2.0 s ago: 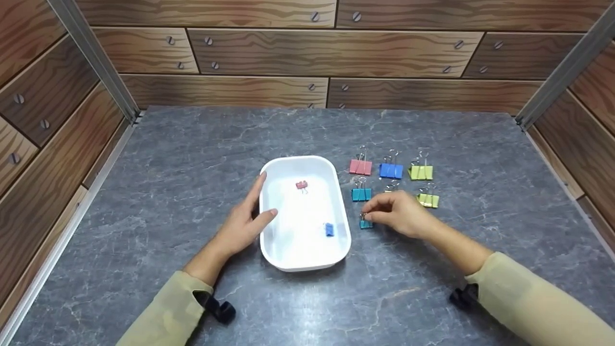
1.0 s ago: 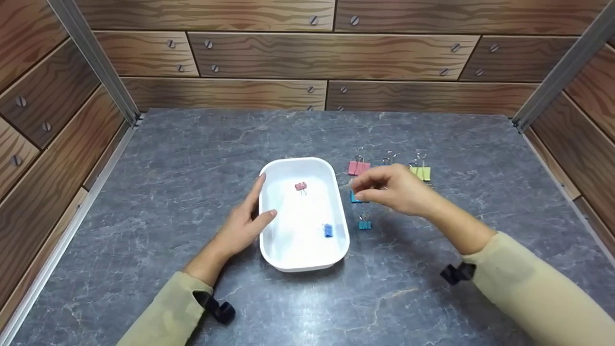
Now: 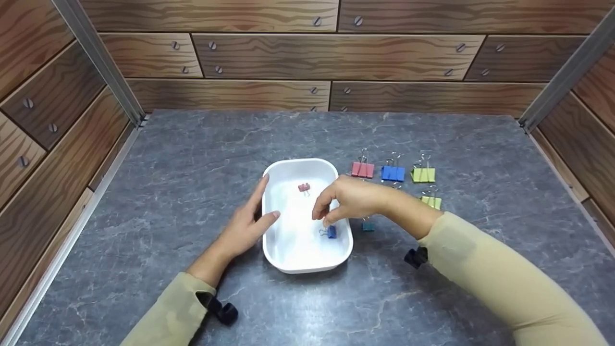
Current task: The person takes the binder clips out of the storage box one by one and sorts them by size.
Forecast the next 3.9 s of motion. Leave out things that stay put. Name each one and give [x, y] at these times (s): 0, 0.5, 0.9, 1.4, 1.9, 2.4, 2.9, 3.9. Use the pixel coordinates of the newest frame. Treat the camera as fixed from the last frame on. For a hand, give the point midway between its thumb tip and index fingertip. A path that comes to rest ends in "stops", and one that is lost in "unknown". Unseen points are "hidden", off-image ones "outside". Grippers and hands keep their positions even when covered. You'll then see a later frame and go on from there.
small blue binder clip: [332, 232] [332, 232] [332, 232] [332, 233] [330, 233] [316, 222] [328, 203] [393, 208]
right hand: [329, 227] [331, 232] [332, 233] [334, 235] [333, 234] [323, 223] [337, 201] [398, 207]

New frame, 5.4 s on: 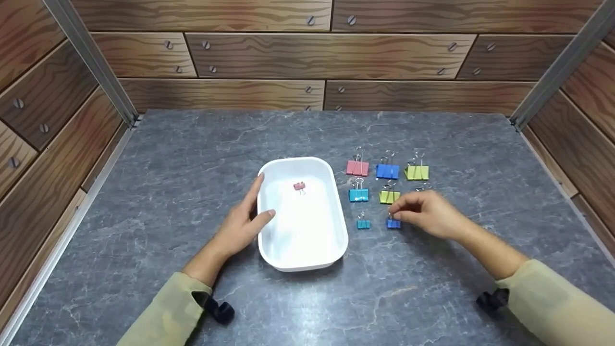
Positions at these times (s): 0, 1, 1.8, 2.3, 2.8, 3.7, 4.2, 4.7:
right hand: [398, 219] [397, 218] [368, 179] [323, 181] [309, 185] [307, 192] stops

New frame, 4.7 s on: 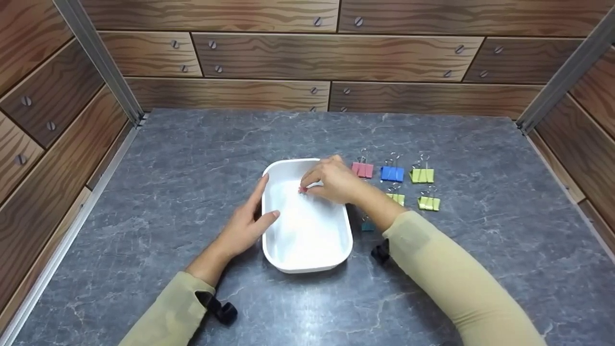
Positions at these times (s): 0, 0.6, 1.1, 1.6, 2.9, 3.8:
small pink binder clip: [302, 190] [302, 183] [311, 174] [342, 175] [426, 225] [431, 231]
right hand: [312, 195] [313, 185] [322, 171] [351, 173] [429, 218] [433, 223]

